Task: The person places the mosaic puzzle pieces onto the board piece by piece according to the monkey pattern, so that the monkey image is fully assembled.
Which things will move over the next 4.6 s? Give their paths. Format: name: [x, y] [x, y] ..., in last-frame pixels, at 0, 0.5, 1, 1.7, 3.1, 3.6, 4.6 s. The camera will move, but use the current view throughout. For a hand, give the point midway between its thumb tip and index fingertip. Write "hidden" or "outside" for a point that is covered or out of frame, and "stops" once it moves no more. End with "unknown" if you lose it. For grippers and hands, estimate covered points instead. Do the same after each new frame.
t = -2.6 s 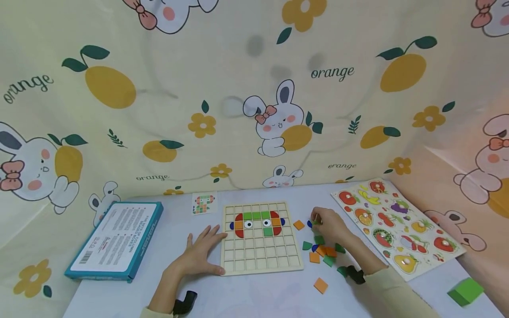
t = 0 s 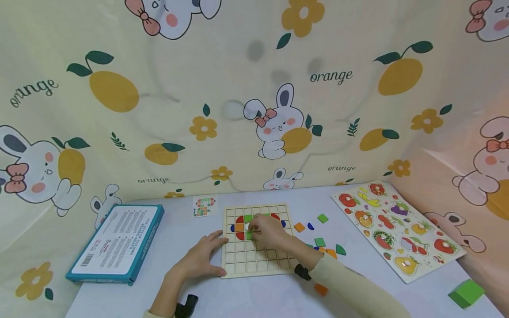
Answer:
orange square tile: [332, 253] hidden hidden [332, 253] [251, 245] stops
right hand: [255, 234] [286, 232] [313, 250] [333, 256] [254, 245] stops

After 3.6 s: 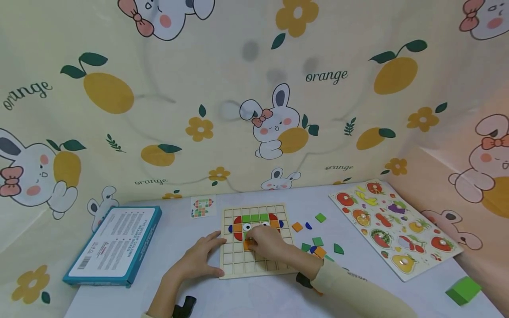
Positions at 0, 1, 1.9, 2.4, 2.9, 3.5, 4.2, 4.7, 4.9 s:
green quarter-circle tile: [342, 272] [342, 272] [342, 272] [342, 272] [342, 272] [342, 272] [326, 259] [269, 237] [251, 241]
right hand: [252, 245] [252, 245] [310, 237] [327, 254] [327, 259] [333, 263] [328, 261] [273, 241] [255, 241]

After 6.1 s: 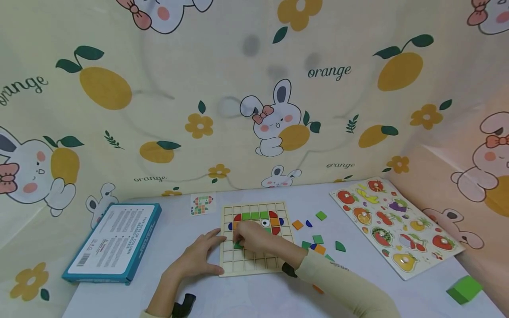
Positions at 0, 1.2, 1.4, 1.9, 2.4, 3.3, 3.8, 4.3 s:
orange square tile: [321, 249] [321, 249] [321, 249] [319, 250] [319, 251] [292, 237] [258, 239] [257, 242]
right hand: [242, 244] [314, 232] [321, 236] [321, 248] [320, 251] [293, 235] [261, 237] [259, 240]

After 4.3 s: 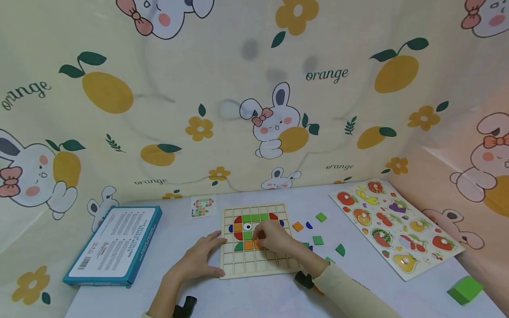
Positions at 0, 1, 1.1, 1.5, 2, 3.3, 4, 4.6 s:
green square tile: [318, 239] [318, 239] [318, 239] [318, 240] [318, 240] [251, 254] stops
right hand: [259, 242] [266, 236] [273, 234] [311, 236] [320, 242] [253, 251] [253, 254] [313, 216]

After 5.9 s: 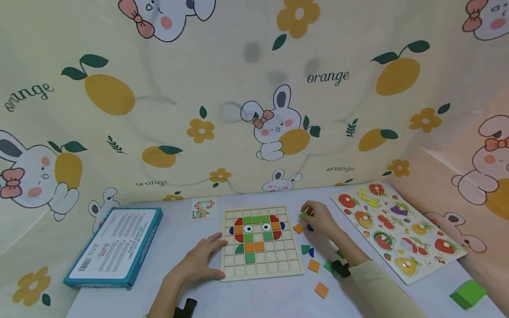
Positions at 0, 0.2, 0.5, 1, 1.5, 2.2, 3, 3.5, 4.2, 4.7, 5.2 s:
green square tile: [304, 216] [281, 222] [245, 246] [238, 258] stops
orange square tile: [313, 265] [313, 265] [313, 265] [313, 265] [313, 265] [313, 265] [313, 265] [313, 263] [313, 261] [276, 253] [259, 255]
right hand: [306, 216] [284, 221] [249, 244] [242, 257] [240, 257] [241, 258] [296, 247] [313, 262] [313, 265] [277, 252] [262, 253]

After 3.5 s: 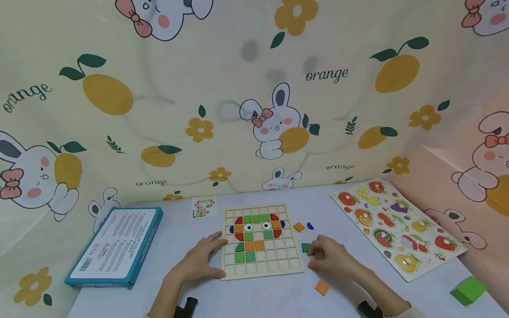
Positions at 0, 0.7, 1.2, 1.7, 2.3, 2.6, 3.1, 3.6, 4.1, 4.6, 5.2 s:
orange square tile: [313, 262] [313, 260] [276, 252] [260, 253] stops
green quarter-circle tile: [342, 251] [342, 251] [342, 251] [342, 251] [342, 251] [342, 251] [342, 249] [341, 248] [342, 249] [297, 246] [270, 254]
right hand: [313, 260] [314, 263] [278, 250] [262, 252] [262, 254] [262, 254] [302, 240] [343, 248] [342, 249] [300, 245] [271, 250]

